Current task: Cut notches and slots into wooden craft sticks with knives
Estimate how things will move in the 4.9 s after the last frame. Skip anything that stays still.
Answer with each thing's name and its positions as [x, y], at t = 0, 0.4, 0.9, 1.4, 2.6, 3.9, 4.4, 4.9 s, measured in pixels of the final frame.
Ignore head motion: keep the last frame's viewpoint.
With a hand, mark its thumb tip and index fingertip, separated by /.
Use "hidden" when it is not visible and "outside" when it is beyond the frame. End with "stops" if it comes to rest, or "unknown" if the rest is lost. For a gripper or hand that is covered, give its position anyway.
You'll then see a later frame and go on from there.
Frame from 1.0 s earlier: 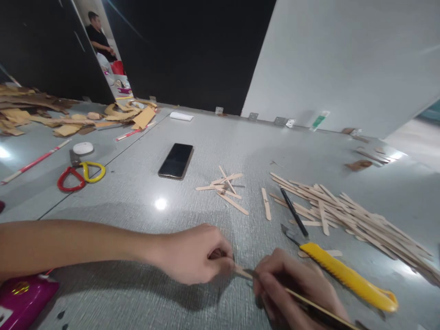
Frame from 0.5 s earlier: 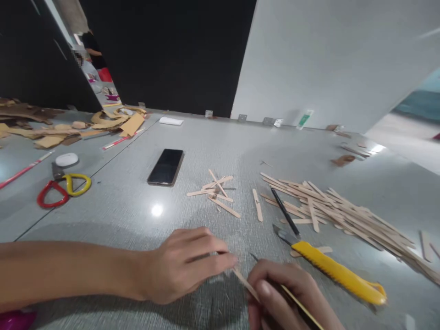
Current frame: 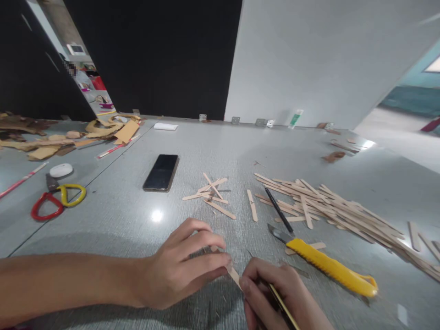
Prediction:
slim yellow and black craft knife: [280, 303] [278, 311] [276, 310] [273, 312] [279, 314] [275, 311] [273, 317] [275, 316]
left hand: [219, 266]/[230, 262] [215, 266]/[228, 268] [221, 269]/[227, 277] [220, 270]/[228, 274] [215, 266]/[222, 266] [220, 269]/[236, 263] [217, 271]/[231, 283] [215, 267]/[229, 279]
right hand: [235, 271]/[248, 306] [232, 274]/[245, 302] [235, 273]/[244, 296] [234, 277]/[247, 296] [236, 276]/[247, 301] [236, 278]/[246, 296] [237, 284]/[245, 300] [237, 274]/[244, 294]

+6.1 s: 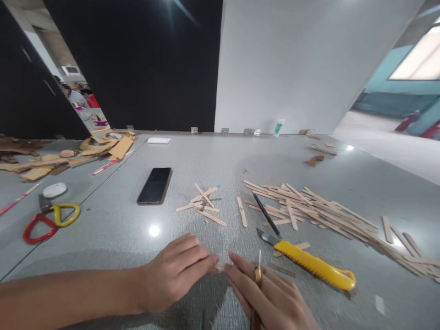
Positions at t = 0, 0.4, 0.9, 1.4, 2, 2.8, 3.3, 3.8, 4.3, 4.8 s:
slotted wooden craft stick: [220, 268] [221, 288] [227, 259] [222, 256] [222, 257] [228, 280] [225, 287] [217, 277] [216, 276] [218, 280]
slim yellow and black craft knife: [258, 278] [249, 292] [255, 275] [237, 281] stops
wooden craft stick: hidden hidden hidden hidden hidden hidden hidden [231, 276] [234, 265] [219, 275]
left hand: [211, 271]/[222, 261] [211, 289]/[215, 288] [213, 268]/[226, 264] [216, 256]/[213, 265] [217, 254]/[217, 273] [218, 273]/[227, 289] [223, 277]/[224, 317] [224, 268]/[208, 299] [225, 266]/[212, 300] [226, 269]/[214, 300]
right hand: [249, 287]/[227, 269] [239, 289]/[227, 297] [254, 272]/[238, 274] [299, 208]/[299, 205] [293, 210]/[290, 202] unknown

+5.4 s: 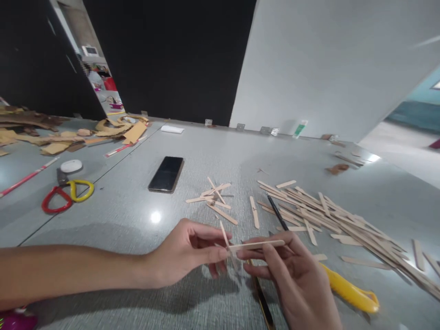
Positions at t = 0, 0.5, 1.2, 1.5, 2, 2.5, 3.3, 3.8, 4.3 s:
slotted wooden craft stick: [226, 240] [224, 232] [229, 247] [229, 244] [232, 246] [232, 273] [228, 249] [223, 255] [217, 248]
wooden craft stick: [256, 245] [240, 251] [242, 258] [238, 251] [232, 256] hidden hidden [289, 265] [274, 258]
left hand: [231, 248]/[236, 249] [229, 237]/[225, 246] [233, 251]/[229, 258] [233, 245]/[228, 251] [237, 253]/[229, 257] [238, 253]/[220, 266] [229, 237]/[212, 252] [231, 249]/[227, 258] [215, 233]/[218, 241]
right hand: [263, 240]/[256, 247] [240, 251]/[242, 277] [233, 258]/[236, 285] [231, 253]/[231, 274] [227, 251]/[230, 278] [236, 258]/[234, 270] [264, 233]/[259, 253] [255, 236]/[250, 251] [256, 252]/[266, 269]

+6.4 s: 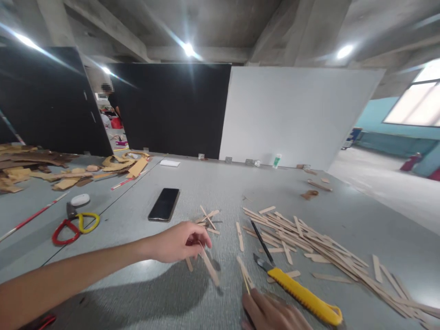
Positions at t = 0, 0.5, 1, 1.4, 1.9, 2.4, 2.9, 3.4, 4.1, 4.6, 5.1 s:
wooden craft stick: [209, 266] [219, 295] [218, 290] [195, 273] [158, 248] [158, 248] [158, 248] [158, 248] [158, 248] hidden hidden
wooden craft stick: [193, 223] [193, 223] [193, 223] [193, 223] [193, 223] [198, 224] [206, 256] [214, 262] [189, 209] stops
wooden craft stick: [212, 231] [212, 231] [212, 231] [212, 231] [212, 231] [212, 231] [212, 231] [212, 231] [212, 231] [211, 230] [209, 246]
left hand: [204, 253]/[209, 252] [220, 266]/[217, 270] [216, 254]/[220, 263] [203, 246]/[207, 248] [188, 230]/[187, 232] [188, 225]/[185, 234] [201, 249]/[194, 257] [203, 260]/[205, 265] [183, 213]/[191, 212] [193, 235]/[208, 228] [201, 254]/[210, 259]

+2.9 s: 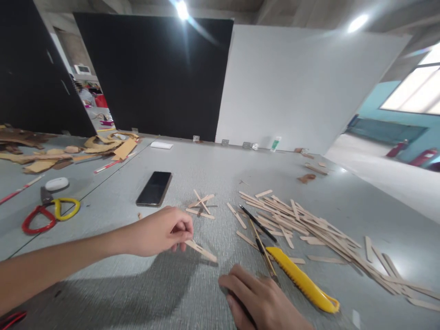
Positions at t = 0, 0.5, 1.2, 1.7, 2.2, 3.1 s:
wooden craft stick: [199, 248] [208, 257] [180, 193] stops
wooden craft stick: [206, 215] [206, 215] [206, 215] [206, 215] [204, 231] [201, 235]
star of interlocked craft sticks: [201, 202] [201, 202] [201, 202] [201, 202] [201, 202] [192, 196]
black pen: [258, 224] [258, 224] [258, 224] [258, 224] [267, 222] [273, 243]
left hand: [195, 236]/[187, 244] [197, 248]/[199, 253] [176, 198]/[184, 197] [186, 220]/[203, 213] [195, 240]/[204, 245] [186, 216]/[195, 211]
right hand: [232, 294]/[220, 297] [235, 294]/[217, 281] [235, 294]/[218, 288] [257, 244]/[245, 239] [275, 233]/[265, 231] [262, 248]/[270, 262]

